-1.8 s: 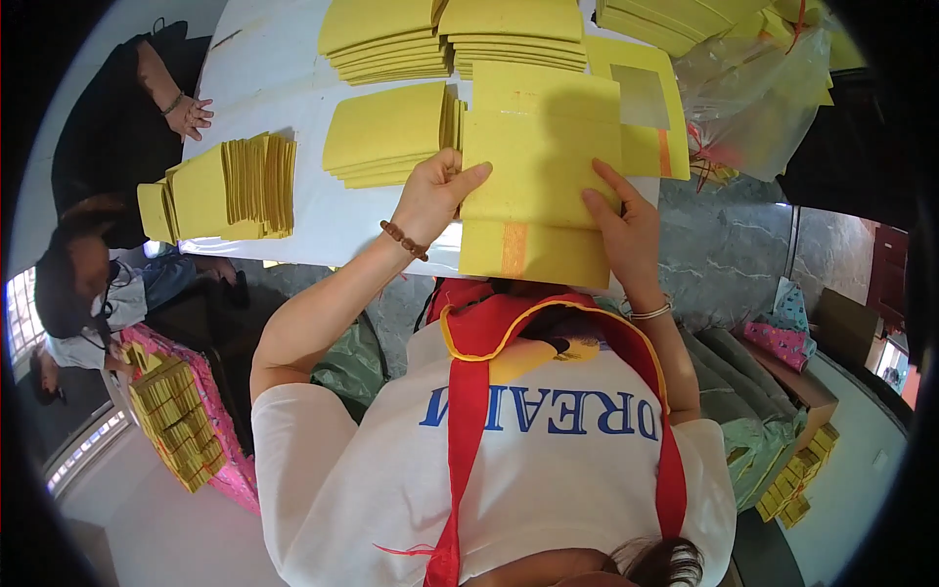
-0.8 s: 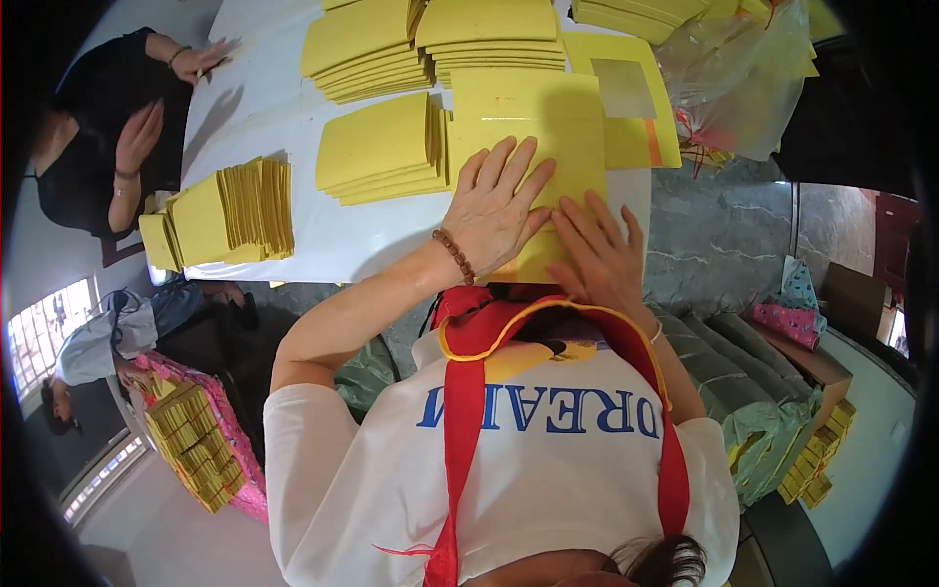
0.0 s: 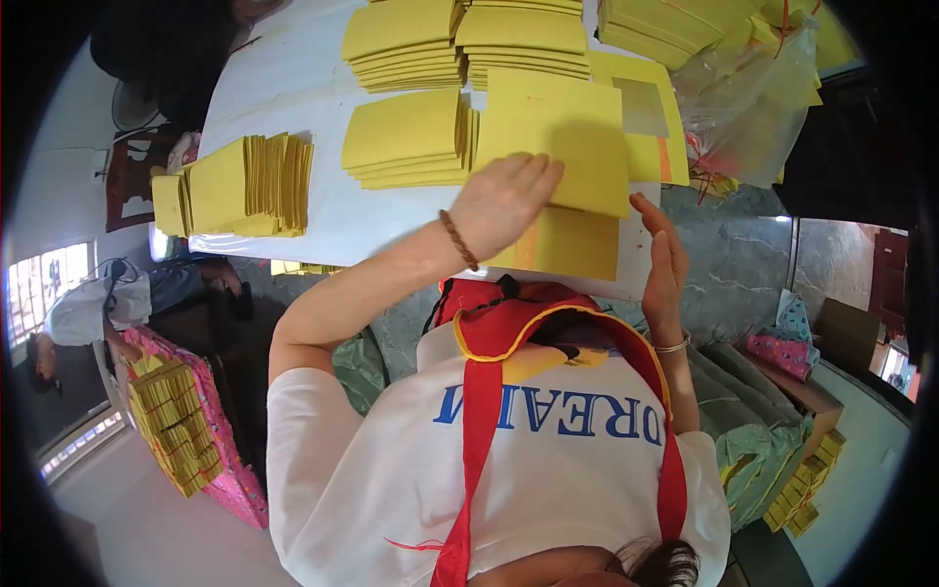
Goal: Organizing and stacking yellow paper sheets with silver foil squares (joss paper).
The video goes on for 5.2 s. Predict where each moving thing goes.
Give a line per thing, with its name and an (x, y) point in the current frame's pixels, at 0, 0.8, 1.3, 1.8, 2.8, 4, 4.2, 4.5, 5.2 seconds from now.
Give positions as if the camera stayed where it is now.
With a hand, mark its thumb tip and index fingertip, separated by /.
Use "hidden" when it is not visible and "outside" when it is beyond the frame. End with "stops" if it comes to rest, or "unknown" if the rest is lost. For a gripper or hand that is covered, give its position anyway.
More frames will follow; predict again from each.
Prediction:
bunch of yellow joss paper sheets: (555, 161) (408, 128) (405, 127) (398, 122) stops
left hand: (526, 200)/(554, 163) (390, 161)/(409, 128) (393, 174)/(405, 125) (484, 247)/(500, 203) (498, 242)/(495, 236) (490, 227)/(490, 226) (498, 237)/(496, 232) (501, 234)/(513, 223) (499, 274)/(530, 243)
right hand: (657, 230)/(635, 202) (625, 232)/(617, 218) (617, 236)/(614, 220) (606, 237)/(603, 218) (617, 224)/(605, 216) (602, 249)/(602, 215) (605, 242)/(602, 219) (607, 231)/(602, 213) (607, 230)/(602, 214)

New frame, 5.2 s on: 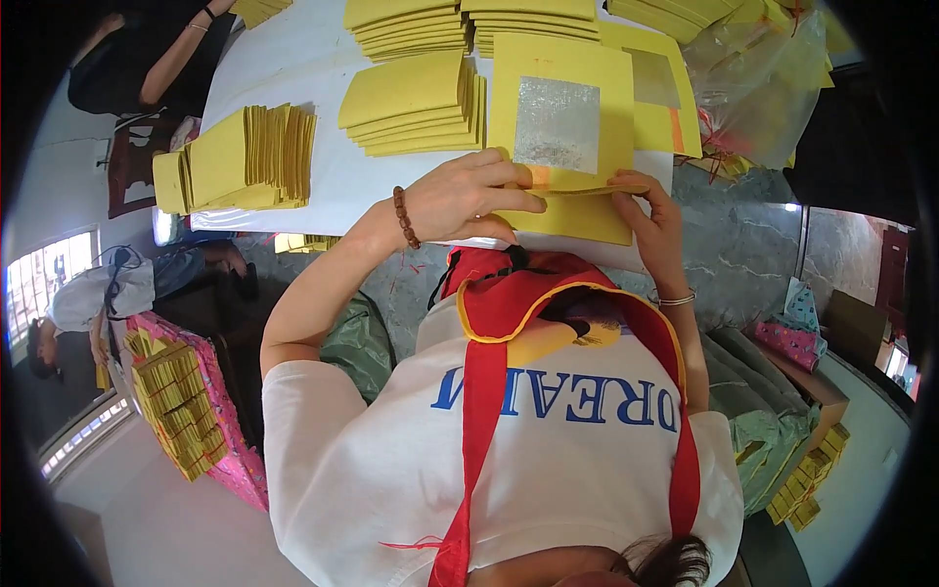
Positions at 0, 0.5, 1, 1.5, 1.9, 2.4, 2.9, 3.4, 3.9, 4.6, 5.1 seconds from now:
bunch of yellow joss paper sheets: (559, 132) (558, 131) (559, 131) (560, 132) (560, 132) (559, 131) (563, 178) (577, 144) (564, 140) stops
left hand: (507, 239)/(540, 206) (504, 207)/(527, 197) (499, 218)/(543, 209) (503, 240)/(534, 208) (506, 230)/(528, 206) (508, 191)/(517, 152) (487, 206)/(520, 190) (509, 151)/(504, 149) (505, 143)/(491, 145) (557, 146)/(556, 102) (579, 174)/(586, 125)
right hand: (620, 197)/(614, 181) (619, 210)/(617, 182) (617, 201)/(613, 183) (621, 200)/(614, 183) (621, 201)/(613, 182) (620, 197)/(620, 182) (610, 219)/(607, 192) (608, 185)/(613, 156) (608, 164)/(611, 141) (607, 163)/(611, 139) (593, 207)/(612, 158)

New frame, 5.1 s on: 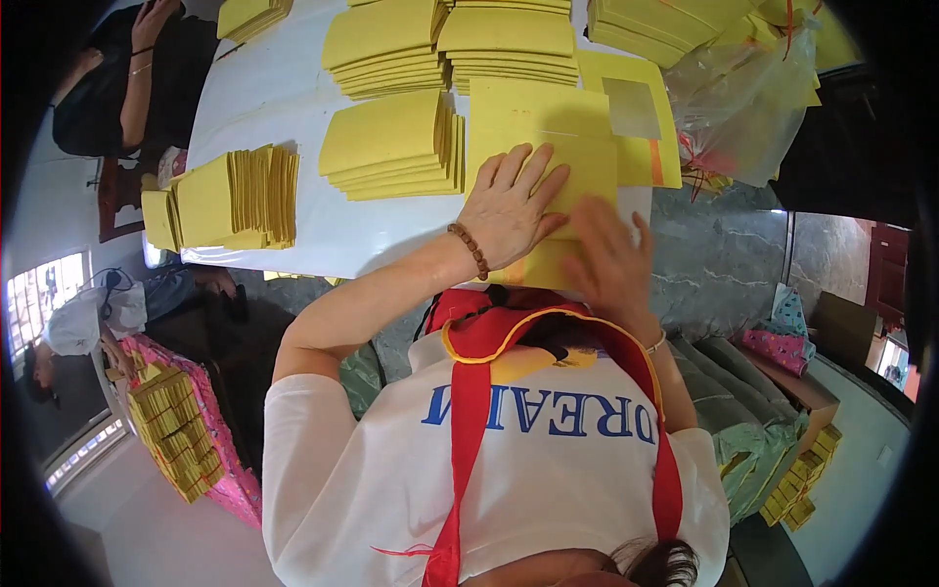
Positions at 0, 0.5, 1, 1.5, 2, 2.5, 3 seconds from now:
bunch of yellow joss paper sheets: (540, 185) (539, 187) (495, 157) (383, 130) stops
left hand: (556, 219)/(562, 170) (535, 239)/(556, 202) (469, 173)/(498, 133) (372, 162)/(386, 129) (401, 171)/(391, 133) (399, 166)/(390, 132) (402, 180)/(397, 132)
right hand: (569, 252)/(588, 204) (577, 270)/(583, 212) (691, 219)/(667, 185) (638, 219)/(626, 201) (629, 224)/(620, 206) unknown

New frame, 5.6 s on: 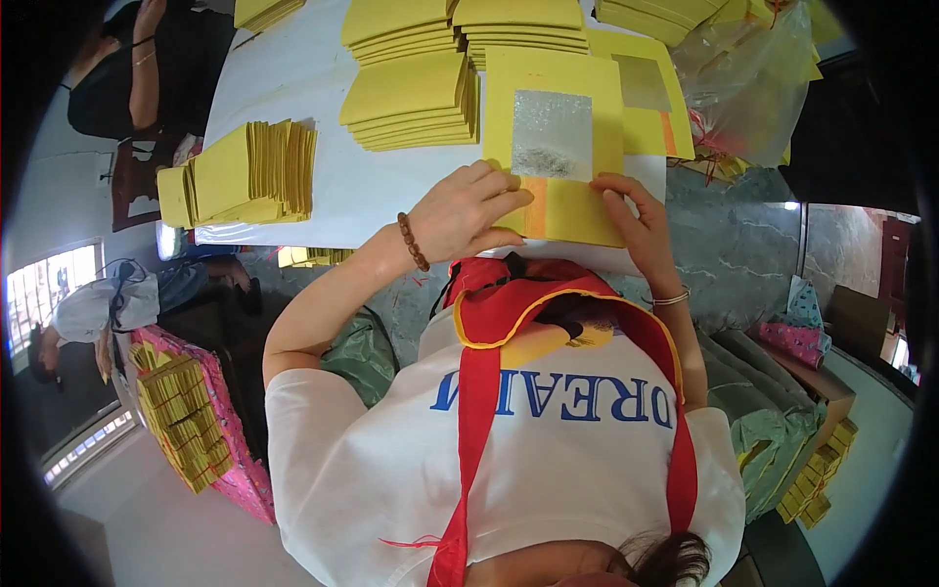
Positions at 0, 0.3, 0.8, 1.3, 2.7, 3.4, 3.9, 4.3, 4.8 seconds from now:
bunch of yellow joss paper sheets: (552, 142) (552, 144) (553, 143) (561, 150) (552, 151) (550, 152) (555, 146) (401, 72) (406, 93)
left hand: (515, 237)/(529, 201) (520, 201)/(519, 197) (517, 200)/(518, 196) (479, 186)/(513, 166) (504, 145)/(484, 117) (564, 201)/(572, 145) (554, 180)/(572, 144) (383, 94)/(408, 59) (397, 124)/(419, 91)
right hand: (610, 195)/(597, 186) (651, 177)/(603, 180) (599, 210)/(599, 183) (618, 199)/(617, 167) (597, 166)/(600, 141) (567, 236)/(578, 187) (643, 184)/(628, 157) (654, 183)/(639, 164) (624, 190)/(614, 178)

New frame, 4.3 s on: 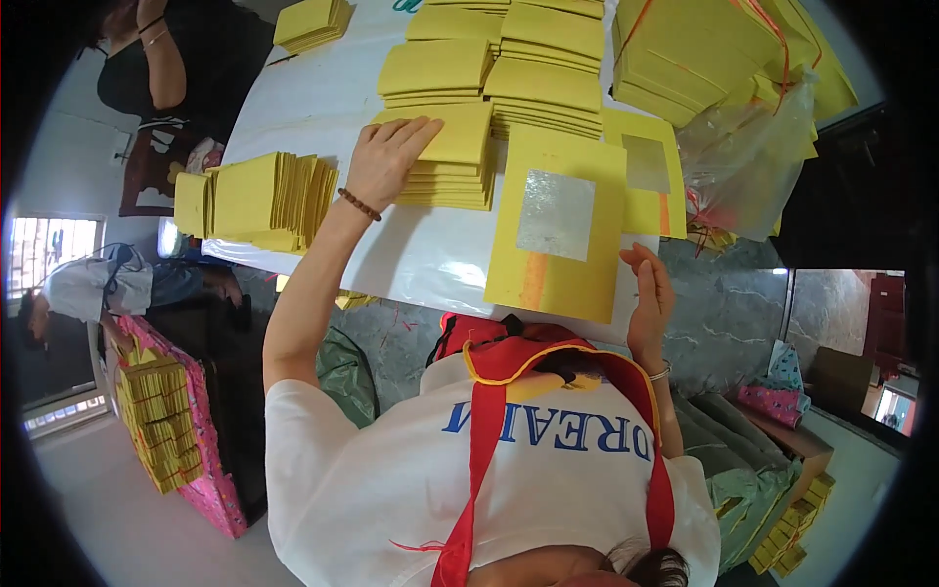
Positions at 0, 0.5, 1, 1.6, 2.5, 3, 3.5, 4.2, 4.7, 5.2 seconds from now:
left hand: (411, 151)/(440, 122) (418, 178)/(443, 150) (416, 185)/(440, 139) (508, 308)/(534, 272) (515, 283)/(517, 276) (514, 279)/(520, 267) (485, 250)/(519, 241) (509, 227)/(499, 231) (512, 219)/(499, 228) (552, 232)/(554, 197)
right hand: (646, 265)/(634, 246) (618, 269)/(610, 257) (609, 271)/(606, 258) (608, 269)/(604, 255) (618, 262)/(607, 250) (601, 281)/(598, 262) (601, 281)/(602, 257) (598, 255)/(606, 229) (598, 242)/(601, 223) (598, 242)/(601, 225)

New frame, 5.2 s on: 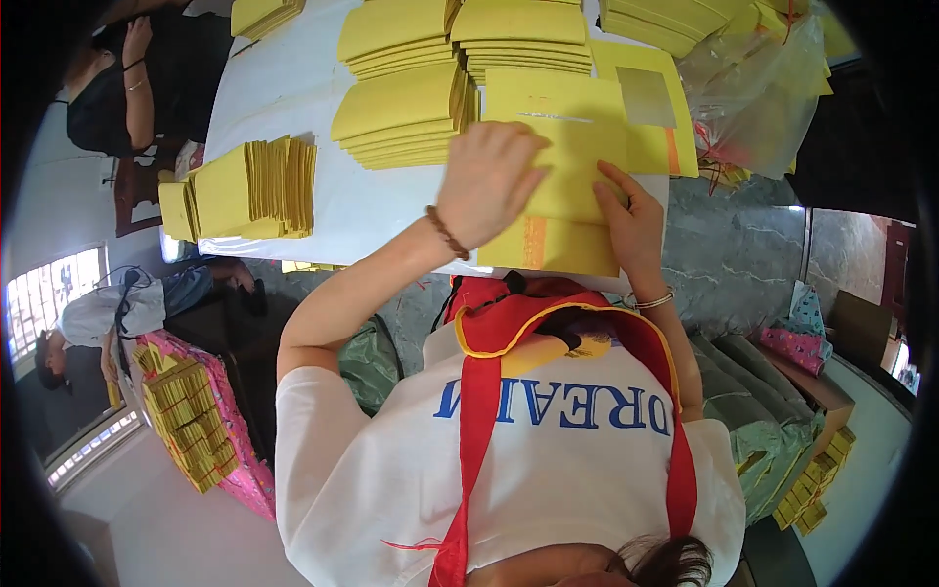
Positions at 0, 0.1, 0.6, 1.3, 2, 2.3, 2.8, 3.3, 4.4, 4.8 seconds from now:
bunch of yellow joss paper sheets: (552, 170) (551, 169) (551, 171) (552, 171) (398, 95) (402, 103) (406, 111) (409, 112) (414, 115) (395, 153)
stack of folded yellow joss paper: (403, 125) (403, 125) (403, 125) (403, 125) (403, 125) (403, 125) (403, 125) (409, 125) (407, 125) (382, 145)
left hand: (543, 180)/(540, 141) (564, 201)/(564, 158) (563, 212)/(566, 168) (543, 215)/(568, 179) (366, 124)/(392, 88) (378, 136)/(404, 102) (417, 158)/(404, 112) (369, 129)/(353, 123) (378, 125)/(394, 122) (362, 172)/(356, 131)
right hand: (598, 186)/(600, 166) (598, 186)/(601, 165) (572, 244)/(590, 190) (626, 210)/(621, 174) (642, 199)/(630, 180) (637, 198)/(627, 181) (572, 166)/(567, 144) (440, 162)/(439, 140) (438, 148)/(438, 125) (432, 145)/(394, 64)

